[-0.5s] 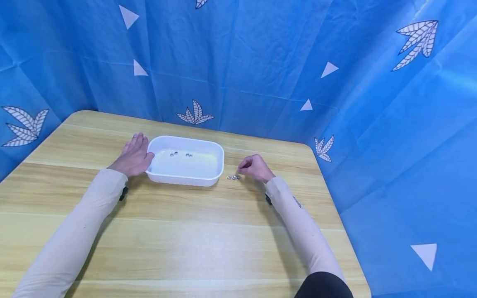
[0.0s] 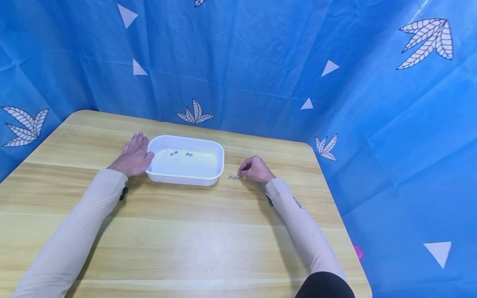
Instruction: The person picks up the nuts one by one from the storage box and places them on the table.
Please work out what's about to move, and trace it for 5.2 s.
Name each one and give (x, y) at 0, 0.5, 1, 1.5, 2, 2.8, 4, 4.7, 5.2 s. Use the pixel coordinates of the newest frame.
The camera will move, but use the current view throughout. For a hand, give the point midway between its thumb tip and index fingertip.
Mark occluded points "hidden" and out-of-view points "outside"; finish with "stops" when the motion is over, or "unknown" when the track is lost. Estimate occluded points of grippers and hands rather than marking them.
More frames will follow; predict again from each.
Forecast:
right hand: (235, 174) (236, 175) (236, 175) (235, 176) (236, 177) (238, 180) (234, 180) (237, 166) (233, 153)

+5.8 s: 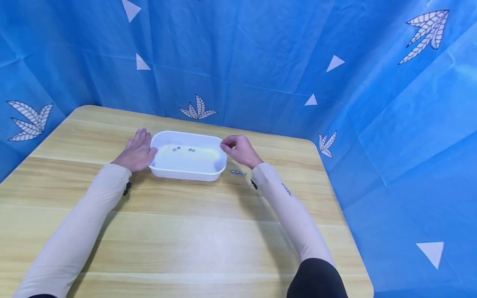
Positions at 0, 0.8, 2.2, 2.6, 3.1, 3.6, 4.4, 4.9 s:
right hand: (217, 146) (197, 149) (178, 146) (172, 148) (164, 152) (163, 154) (167, 154) (169, 151)

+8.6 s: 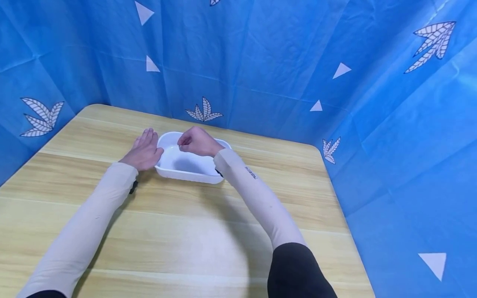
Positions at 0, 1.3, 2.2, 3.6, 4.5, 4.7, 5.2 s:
small silver hex nut: (180, 148) (206, 153) (223, 161) (235, 179) stops
right hand: (175, 147) (202, 154) (219, 161) (232, 182) stops

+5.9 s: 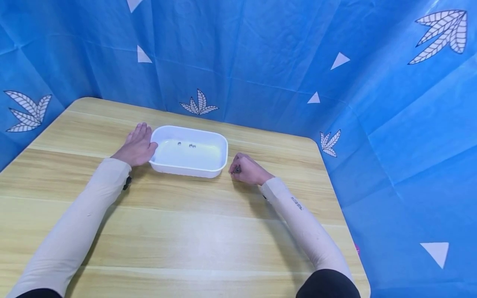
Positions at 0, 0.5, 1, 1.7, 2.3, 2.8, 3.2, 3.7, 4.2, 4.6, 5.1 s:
right hand: (228, 174) (231, 156) (225, 146) (203, 140) (189, 143) (182, 142) (179, 143) (175, 144) stops

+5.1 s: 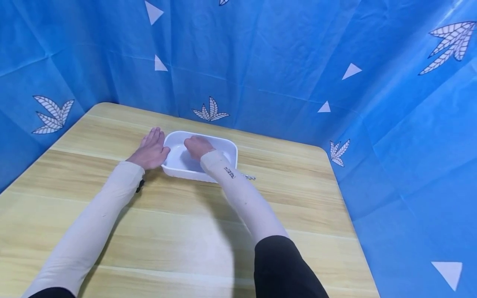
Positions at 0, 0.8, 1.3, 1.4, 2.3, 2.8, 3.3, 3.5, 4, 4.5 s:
small silver hex nut: hidden hidden hidden hidden (184, 153) (182, 152) (185, 152) (189, 151) (198, 151) (209, 151)
right hand: (186, 151) (184, 152) (185, 152) (184, 152) (179, 153) (177, 151) (180, 151) (183, 151) (194, 152) (205, 152)

